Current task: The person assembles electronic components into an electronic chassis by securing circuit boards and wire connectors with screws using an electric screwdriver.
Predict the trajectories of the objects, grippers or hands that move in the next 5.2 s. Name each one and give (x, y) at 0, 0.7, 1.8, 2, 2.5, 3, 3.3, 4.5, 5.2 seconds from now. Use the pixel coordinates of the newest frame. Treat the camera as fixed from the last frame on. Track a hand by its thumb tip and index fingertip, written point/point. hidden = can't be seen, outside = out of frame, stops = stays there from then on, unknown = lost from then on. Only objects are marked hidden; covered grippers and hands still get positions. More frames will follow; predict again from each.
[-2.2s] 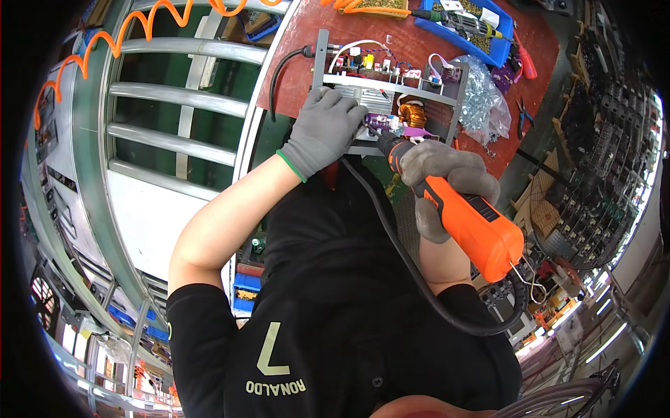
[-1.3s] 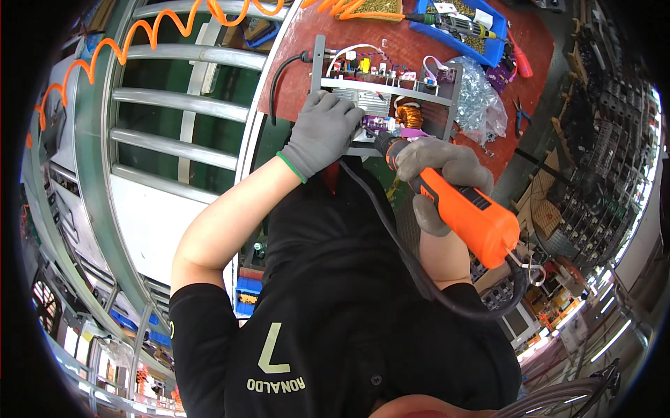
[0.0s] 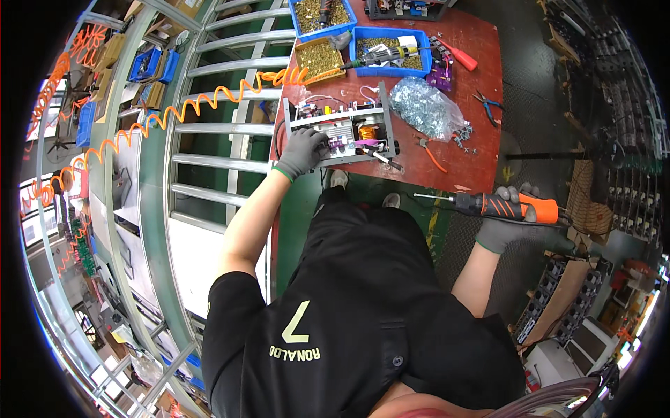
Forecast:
orange electric screwdriver: (500, 207) (512, 202) (484, 211) (470, 198) (464, 187) (502, 216) (522, 215) (525, 80) (495, 75)
left hand: (325, 150)/(325, 137) (330, 145)/(327, 139) (305, 144)/(305, 140) (311, 146)/(310, 141) (420, 124)/(422, 115) (458, 123)/(458, 122) (457, 124)/(455, 125) (349, 88)/(347, 72) (340, 98)/(347, 90)
right hand: (532, 214)/(537, 190) (543, 208)/(547, 184) (482, 217)/(471, 206) (469, 199)/(459, 191) (455, 193)/(445, 185) (494, 218)/(494, 205) (511, 212)/(518, 203) (559, 96)/(572, 60) (532, 90)/(543, 47)

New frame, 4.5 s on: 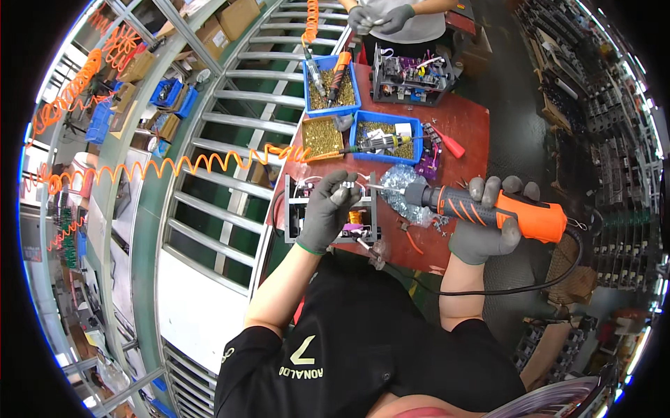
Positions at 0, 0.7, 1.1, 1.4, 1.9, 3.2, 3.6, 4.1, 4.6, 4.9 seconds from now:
orange electric screwdriver: (484, 208) (457, 207) (452, 211) (453, 210) (433, 224) (359, 258) (347, 274) (345, 278) (348, 292) (350, 298)
small silver screw: (348, 185) (342, 193) (343, 199) (342, 201) (336, 217) (330, 246) (328, 249) (336, 234) (339, 242) (341, 241)
left hand: (342, 191)/(344, 173) (334, 199)/(341, 190) (336, 204)/(345, 195) (331, 205)/(344, 194) (333, 222)/(337, 209) (328, 253)/(328, 244) (328, 253)/(326, 243) (331, 240)/(330, 232) (336, 245)/(336, 239) (337, 244)/(337, 239)
right hand: (511, 222)/(533, 184) (484, 222)/(506, 179) (484, 225)/(505, 183) (486, 221)/(505, 182) (457, 234)/(476, 184) (349, 266)/(372, 236) (330, 287)/(344, 266) (323, 292)/(335, 278) (327, 303)/(337, 291) (327, 306)/(340, 293)

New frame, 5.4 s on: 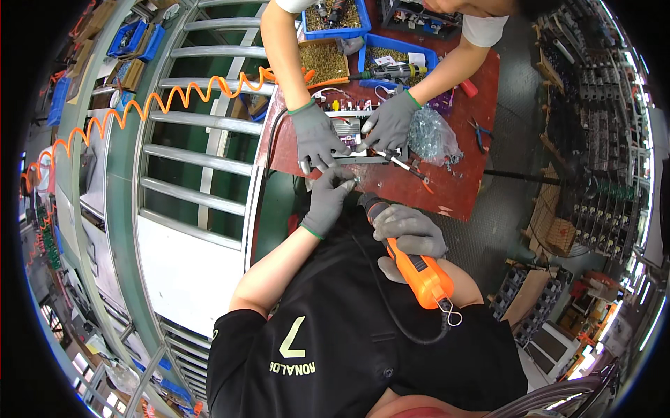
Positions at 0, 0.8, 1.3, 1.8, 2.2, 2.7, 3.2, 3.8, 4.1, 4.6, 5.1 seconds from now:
orange electric screwdriver: (409, 252) (410, 254) (412, 253) (413, 253) (411, 253) (416, 244) (407, 221) (401, 193) (401, 185) (403, 174) (390, 155)
grey electronic chassis: (351, 132) (351, 132) (351, 132) (351, 132) (351, 132) (351, 132) (351, 132) (351, 132) (351, 132) (351, 132) (343, 109)
small silver screw: (356, 180) (356, 182) (358, 185) (360, 188) (360, 189) (354, 178) (351, 162) (346, 155) (347, 153) hidden hidden
left hand: (350, 182)/(350, 177) (351, 186)/(352, 182) (352, 189)/(353, 185) (354, 193)/(354, 188) (352, 193)/(353, 189) (350, 181)/(348, 175) (347, 165)/(344, 156) (343, 155)/(339, 147) (341, 154)/(339, 146) (336, 154)/(334, 146) (347, 155)/(348, 145)
right hand: (376, 263)/(397, 247) (376, 264)/(397, 248) (378, 262)/(400, 245) (379, 263)/(400, 245) (377, 261)/(399, 246) (384, 256)/(408, 237) (376, 232)/(397, 211) (369, 207)/(388, 188) (370, 198)/(390, 180) (371, 191)/(393, 170) (375, 179)/(402, 141)

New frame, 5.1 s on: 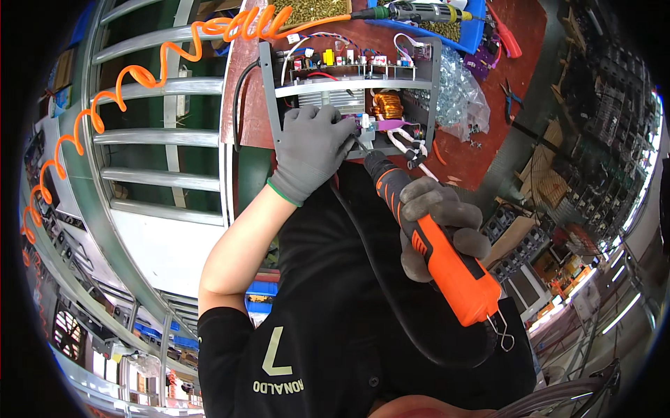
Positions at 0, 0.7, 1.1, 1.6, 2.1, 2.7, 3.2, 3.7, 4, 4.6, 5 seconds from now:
left hand: (348, 139)/(350, 124) (346, 140)/(346, 131) (348, 136)/(346, 126) (345, 136)/(343, 129) (346, 134)/(346, 125) (350, 133)/(347, 121) (340, 144)/(340, 131) (376, 165)/(358, 134) (376, 164)/(357, 131) (374, 162)/(356, 133) (372, 161)/(357, 134)
right hand: (404, 257)/(462, 240) (394, 246)/(467, 228) (394, 236)/(463, 225) (400, 224)/(453, 199) (398, 221)/(447, 203) (394, 225)/(440, 208) (390, 222)/(435, 207) (396, 216)/(444, 214) (397, 216)/(447, 209) (394, 223)/(440, 209) (393, 227)/(442, 205)

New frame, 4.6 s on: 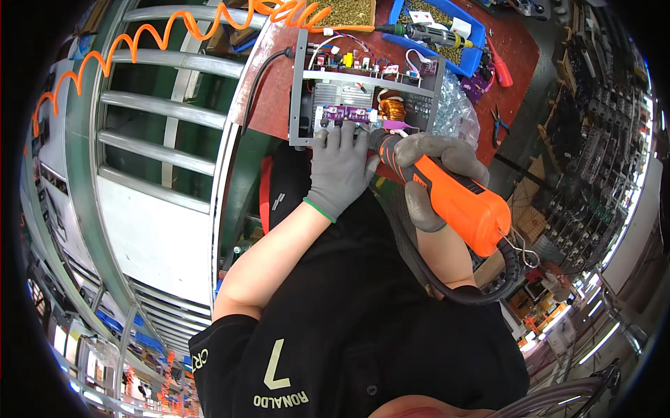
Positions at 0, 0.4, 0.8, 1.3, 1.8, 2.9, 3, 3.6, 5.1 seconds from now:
right hand: (403, 186)/(451, 156) (401, 189)/(451, 157) (403, 190)/(445, 156) (399, 186)/(440, 155) (409, 172)/(449, 155) (393, 174)/(429, 147) (394, 174)/(431, 146) (400, 171)/(438, 145) (397, 167)/(418, 160)

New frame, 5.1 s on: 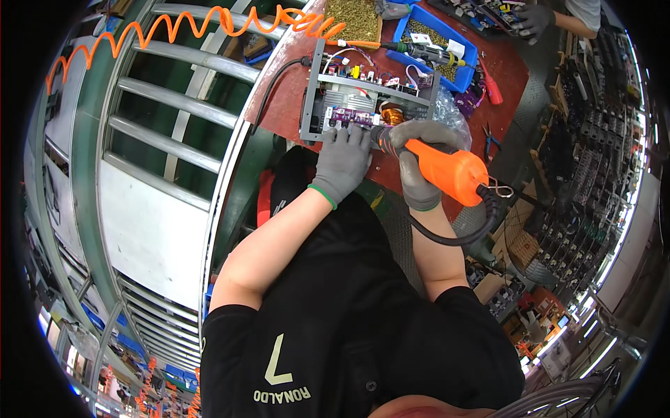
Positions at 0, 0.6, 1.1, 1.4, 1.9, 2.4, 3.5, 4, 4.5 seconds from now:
orange electric screwdriver: (434, 163) (437, 160) (433, 164) (433, 163) (432, 163) (436, 159) (520, 267) (493, 278) (470, 283)
grey electronic chassis: (368, 98) (368, 99) (368, 98) (368, 98) (369, 99) (368, 99) (358, 96) (337, 86) (337, 86)
left hand: (369, 154)/(364, 133) (367, 153)/(365, 132) (367, 154)/(364, 133) (367, 154)/(363, 133) (368, 154)/(364, 133) (367, 153)/(365, 131) (353, 154)/(359, 129) (429, 196)/(429, 188) (438, 149)/(437, 145)
right hand: (398, 149)/(416, 139) (401, 151)/(431, 129) (400, 150)/(414, 140) (397, 149)/(420, 137) (396, 149)/(419, 137) (400, 151)/(429, 130) (537, 283)/(558, 269) (505, 292)/(511, 282) (479, 296)/(484, 288)

